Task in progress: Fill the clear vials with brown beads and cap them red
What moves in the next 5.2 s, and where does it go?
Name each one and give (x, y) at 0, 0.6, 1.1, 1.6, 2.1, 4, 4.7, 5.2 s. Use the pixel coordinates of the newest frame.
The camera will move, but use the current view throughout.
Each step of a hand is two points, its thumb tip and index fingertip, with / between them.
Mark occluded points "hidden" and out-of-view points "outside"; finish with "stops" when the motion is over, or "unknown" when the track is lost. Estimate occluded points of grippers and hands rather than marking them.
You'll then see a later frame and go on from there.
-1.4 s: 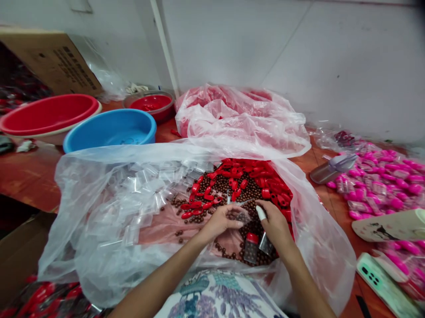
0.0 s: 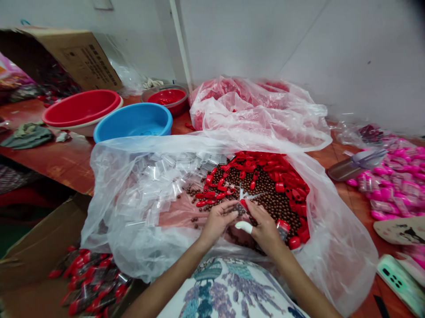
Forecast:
clear plastic vial: (238, 211) (239, 220) (228, 215) (231, 216) (234, 218) (241, 235) (241, 235) (260, 238)
red flip cap: (244, 205) (242, 210) (233, 203) (236, 207) (239, 208) (243, 225) (243, 224) (262, 226)
left hand: (241, 215)/(240, 203) (235, 198)/(250, 203) (227, 197)/(236, 193) (231, 197)/(243, 200) (234, 198)/(246, 211) unknown
right hand: (241, 223)/(243, 200) (239, 229)/(240, 207) (265, 210)/(255, 202) (258, 206)/(254, 201) (245, 216)/(241, 205) (241, 241)/(240, 216) (240, 242)/(240, 219) unknown

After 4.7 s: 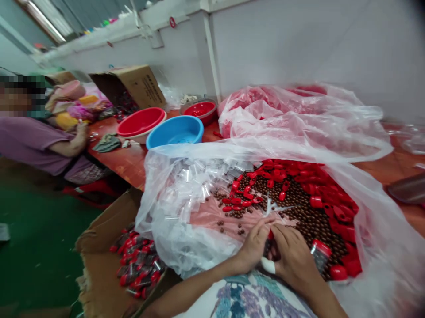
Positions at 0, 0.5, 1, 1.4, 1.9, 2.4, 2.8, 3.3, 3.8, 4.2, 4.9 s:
clear plastic vial: (269, 246) (290, 252) stops
red flip cap: (271, 234) (292, 240) stops
clear plastic vial: hidden hidden (205, 193) (218, 202) (251, 202) (269, 189) (270, 182) (268, 180) (283, 191) (295, 209) (288, 222)
red flip cap: hidden hidden hidden hidden (270, 213) (299, 227) (293, 230) (287, 230) (298, 218) (293, 205) (289, 214)
left hand: (269, 226)/(275, 221) (203, 199)/(203, 190) (204, 196)/(199, 190) (218, 203)/(220, 194) (248, 208)/(249, 201) (259, 193)/(258, 191) (262, 186)/(260, 183) (267, 186)/(265, 179) (272, 199)/(270, 189) (279, 223)/(278, 209) (281, 231)/(281, 217)

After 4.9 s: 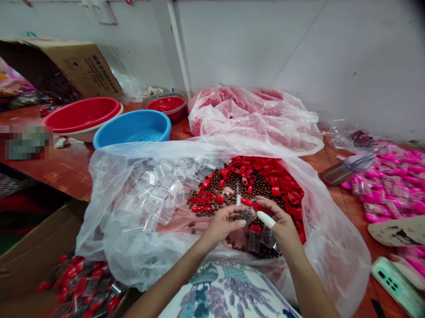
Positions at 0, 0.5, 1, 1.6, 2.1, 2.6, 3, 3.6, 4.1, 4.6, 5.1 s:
clear plastic vial: (244, 215) (242, 220) (241, 221) (239, 235) (237, 237) (235, 239) (233, 235) stops
red flip cap: (255, 207) (256, 213) (251, 213) (240, 224) (239, 226) stops
clear plastic vial: hidden hidden hidden hidden hidden hidden hidden (196, 204) (221, 192) (230, 183) (233, 181)
red flip cap: hidden hidden hidden hidden hidden hidden hidden (209, 200) (249, 213) (254, 215) (255, 216)
left hand: (247, 224)/(248, 210) (248, 228)/(249, 215) (247, 228)/(248, 217) (232, 207)/(249, 217) (238, 214)/(247, 233) (228, 216)/(232, 215) (170, 212)/(174, 201) (202, 207)/(200, 196) (224, 191)/(225, 191) (233, 184)/(233, 179) (237, 183)/(235, 178)
right hand: (259, 213)/(256, 203) (256, 224)/(255, 203) (254, 229)/(249, 210) (238, 243)/(242, 214) (242, 243)/(239, 217) (241, 246)/(242, 221) (253, 256)/(253, 226) (223, 206)/(214, 202) (255, 220)/(247, 210) (262, 228)/(254, 212) (263, 229)/(256, 213)

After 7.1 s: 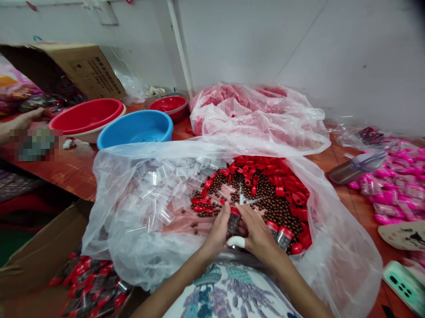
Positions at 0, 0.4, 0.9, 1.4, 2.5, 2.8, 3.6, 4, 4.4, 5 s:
clear plastic vial: (233, 223) (221, 219) (223, 222) (224, 223) (231, 228) (232, 228) (232, 234) (231, 236) (237, 230) (236, 239)
red flip cap: (235, 211) (226, 208) (228, 211) (229, 212) (234, 215) (234, 215) (235, 222) (233, 225) (240, 218) (239, 229)
right hand: (239, 230)/(238, 206) (243, 200)/(235, 197) (238, 199)/(232, 198) (236, 215)/(231, 211) (239, 233)/(240, 204) (240, 236)/(238, 209) (239, 239)/(235, 217) (234, 243)/(233, 218) (240, 238)/(243, 213) (261, 248)/(265, 224)

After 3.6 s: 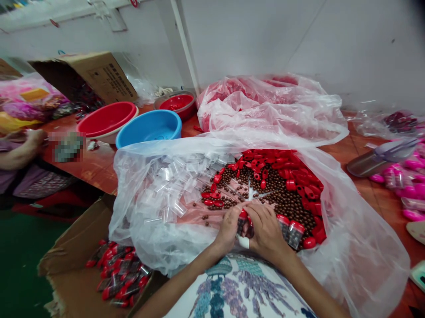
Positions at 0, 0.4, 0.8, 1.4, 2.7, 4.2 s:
clear plastic vial: hidden hidden hidden (196, 198) (232, 183) (246, 178)
left hand: (240, 206)/(250, 205) (239, 208)/(247, 202) (229, 206)/(232, 199) (200, 202)/(202, 194) (233, 182)/(233, 178) (250, 181)/(247, 174)
right hand: (248, 230)/(243, 209) (243, 234)/(242, 210) (250, 230)/(252, 206) (271, 240)/(274, 217) (285, 219)/(271, 204) (287, 218)/(271, 201)

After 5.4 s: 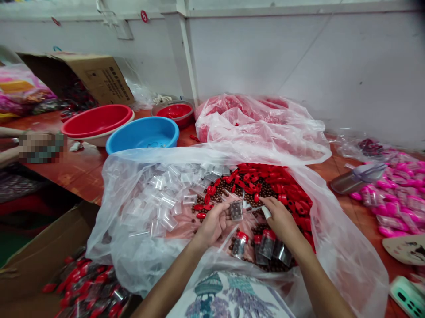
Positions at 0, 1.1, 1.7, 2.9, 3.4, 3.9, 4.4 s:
clear plastic vial: (236, 210) (235, 218) (240, 230) (242, 236) (238, 232) (241, 232) (239, 240)
red flip cap: hidden (257, 200) (246, 218) (245, 224) (239, 220) (243, 220) (242, 228)
left hand: (230, 206)/(240, 204) (233, 208)/(242, 207) (241, 217)/(247, 220) (242, 216)/(251, 227) (236, 214)/(246, 211) (237, 213)/(251, 226) (240, 220)/(245, 237)
right hand: (270, 214)/(258, 199) (262, 206)/(257, 193) (249, 230)/(244, 215) (242, 243)/(244, 221) (256, 228)/(254, 221) (241, 245)/(245, 214) (242, 247)/(242, 221)

